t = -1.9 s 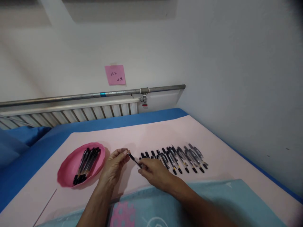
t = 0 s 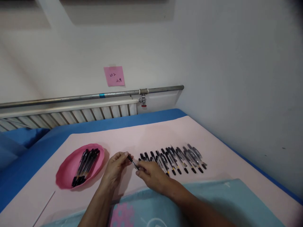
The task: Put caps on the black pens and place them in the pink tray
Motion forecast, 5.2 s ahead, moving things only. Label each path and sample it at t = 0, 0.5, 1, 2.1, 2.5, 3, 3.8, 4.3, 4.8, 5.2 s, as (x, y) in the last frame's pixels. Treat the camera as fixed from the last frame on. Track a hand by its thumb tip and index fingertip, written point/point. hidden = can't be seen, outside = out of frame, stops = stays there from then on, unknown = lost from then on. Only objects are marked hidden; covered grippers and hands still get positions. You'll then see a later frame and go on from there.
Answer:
black pen with clear barrel: (134, 164) (134, 163) (145, 151) (131, 162) (134, 162) hidden hidden hidden hidden hidden
black pen with clear barrel: (140, 160) (140, 160) (140, 160) (140, 160) (140, 160) (140, 160) (140, 160) (140, 162) (149, 149) (147, 149)
clear pen cap with black clip: hidden hidden (142, 165) (121, 151) (129, 152) hidden hidden hidden hidden hidden
thin black ink refill: hidden hidden hidden hidden hidden hidden (146, 164) (146, 164) (146, 164) (134, 160)
left hand: (130, 152)/(129, 156) (130, 152)/(131, 154) (136, 155)/(138, 156) (121, 151)/(120, 152) (133, 157)/(132, 157) unknown
right hand: (139, 172)/(137, 174) (139, 172)/(137, 174) (146, 157)/(143, 158) (139, 172)/(136, 173) (137, 171)/(139, 168) (137, 168)/(136, 166) (145, 156)/(144, 157) (142, 163)/(141, 162) (150, 154)/(148, 152) (150, 156)/(147, 153)

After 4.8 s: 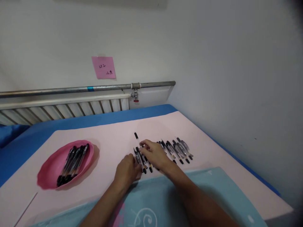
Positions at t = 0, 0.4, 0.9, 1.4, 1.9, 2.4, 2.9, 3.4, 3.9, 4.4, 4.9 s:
black pen with clear barrel: (140, 143) (138, 143) (124, 159) (123, 158) (124, 158) (134, 146) (138, 144) (138, 144) (133, 151) (126, 161) (125, 161)
thin black ink refill: (136, 156) (125, 155) (101, 141) (103, 141) (111, 142) hidden hidden hidden hidden hidden hidden
left hand: (138, 164)/(135, 163) (123, 160)/(121, 163) (111, 146)/(110, 145) (112, 146)/(111, 145) (118, 147)/(119, 147) (122, 149)/(125, 149) (138, 167)/(141, 168) (139, 169)/(139, 172) (116, 151)/(115, 147) (113, 148)/(114, 145) (115, 148)/(114, 146)
right hand: (141, 149)/(139, 146) (141, 150)/(138, 147) (132, 165)/(126, 162) (132, 165)/(126, 162) (131, 164)/(126, 162) (137, 152)/(133, 150) (141, 148)/(137, 145) (140, 149)/(136, 146) (136, 156)/(132, 153) (131, 166)/(125, 164) (131, 166)/(126, 164)

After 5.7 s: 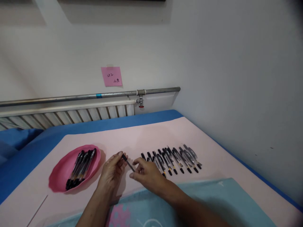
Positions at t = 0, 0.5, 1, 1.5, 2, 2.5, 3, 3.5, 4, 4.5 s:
black pen with clear barrel: (131, 166) (130, 164) (129, 162) (130, 163) (131, 163) (133, 163) (143, 150) (145, 149) (130, 162) (129, 160)
clear pen cap with black clip: (143, 164) (143, 164) (143, 164) (143, 164) (143, 164) (143, 164) (143, 164) (139, 165) (115, 151) (115, 151)
small silver pen tip: (122, 154) hidden hidden hidden hidden hidden (132, 142) (134, 139) hidden hidden
left hand: (122, 154)/(121, 153) (118, 153)/(117, 151) (117, 153)/(117, 151) (119, 153)/(118, 152) (121, 153)/(120, 152) (123, 154)/(122, 153) (134, 156)/(134, 155) (140, 166)/(138, 166) (115, 151)/(115, 151) (114, 151)/(115, 152)
right hand: (133, 174)/(133, 168) (135, 172)/(136, 169) (136, 168)/(136, 170) (135, 170)/(137, 169) (136, 169)/(136, 170) (136, 168)/(137, 170) (144, 154)/(144, 157) (147, 151)/(146, 154) (136, 166)/(136, 170) (137, 165)/(137, 169)

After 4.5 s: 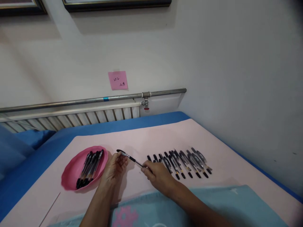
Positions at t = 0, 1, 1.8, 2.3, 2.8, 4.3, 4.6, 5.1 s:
black pen with clear barrel: (136, 162) (136, 160) (95, 156) (89, 156) hidden hidden hidden hidden
black pen with clear barrel: (149, 159) (149, 159) (149, 159) (149, 159) (149, 159) (134, 168) (132, 172) (132, 173)
clear pen cap with black clip: (122, 153) (128, 150) (93, 149) (90, 149) hidden hidden hidden hidden
thin black ink refill: hidden hidden hidden hidden hidden (149, 160) (152, 166) (150, 167)
left hand: (121, 153)/(121, 153) (129, 153)/(128, 154) (96, 154)/(96, 152) (89, 154)/(90, 155) (100, 152)/(98, 154) (136, 158)/(138, 160) (136, 159)/(139, 160) (136, 160)/(140, 161)
right hand: (143, 168)/(143, 172) (140, 169)/(139, 172) (140, 171)/(138, 171) (140, 171)/(138, 172) (155, 155)/(153, 158) (151, 165)/(148, 167) (163, 171)/(161, 175) (159, 176)/(158, 178)

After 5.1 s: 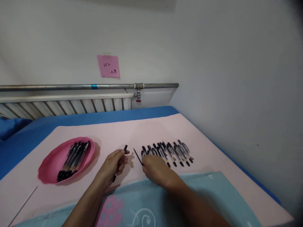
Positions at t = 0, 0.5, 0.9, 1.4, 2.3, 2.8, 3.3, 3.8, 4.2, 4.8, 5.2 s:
black pen with clear barrel: (120, 163) (120, 162) (120, 161) (128, 164) (130, 165) (122, 163) (121, 163) (123, 163) (127, 165) stops
thin black ink refill: (138, 158) (132, 160) (144, 139) (152, 137) (144, 143) (133, 139) (132, 140) hidden hidden hidden hidden
small silver pen tip: hidden hidden (144, 171) (144, 171) (144, 171) (142, 165) (140, 159) (137, 153) (138, 149) (137, 151) (137, 153)
left hand: (124, 151)/(129, 152) (125, 150)/(128, 152) (125, 149)/(129, 149) (134, 156)/(135, 160) (134, 158)/(136, 162) (127, 152)/(130, 155) (124, 151)/(127, 154) (128, 154)/(131, 157) (133, 157)/(135, 162) stops
right hand: (147, 165)/(145, 168) (142, 168)/(137, 166) (143, 151)/(142, 151) (144, 144)/(144, 148) (140, 151)/(140, 154) (145, 165)/(143, 167) (142, 173)/(139, 173) (140, 157)/(135, 155) (140, 148)/(138, 146) (138, 151)/(136, 150) (137, 154)/(137, 155)

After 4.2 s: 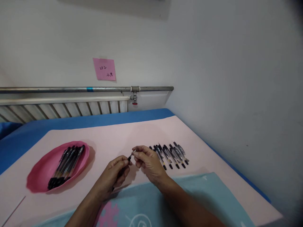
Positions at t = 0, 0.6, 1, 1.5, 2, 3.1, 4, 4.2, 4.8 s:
black pen with clear barrel: (123, 169) (123, 169) (122, 171) (123, 170) (122, 169) (122, 170) (123, 169) (123, 169) (125, 153)
small silver pen tip: (133, 153) (132, 155) (132, 157) (131, 159) (130, 157) hidden hidden hidden (134, 143)
left hand: (128, 160)/(130, 165) (128, 160)/(129, 166) (127, 162)/(128, 167) (128, 160)/(129, 166) (126, 159)/(128, 165) (127, 161)/(129, 166) (128, 161)/(129, 167) (128, 160)/(129, 167) (119, 155)/(121, 157)
right hand: (135, 152)/(133, 149) (133, 155)/(131, 153) (132, 158)/(132, 158) (130, 156)/(131, 157) (130, 155)/(128, 156) (130, 156)/(130, 158) (130, 156)/(130, 159) (130, 155)/(129, 158) (139, 145)/(138, 144)

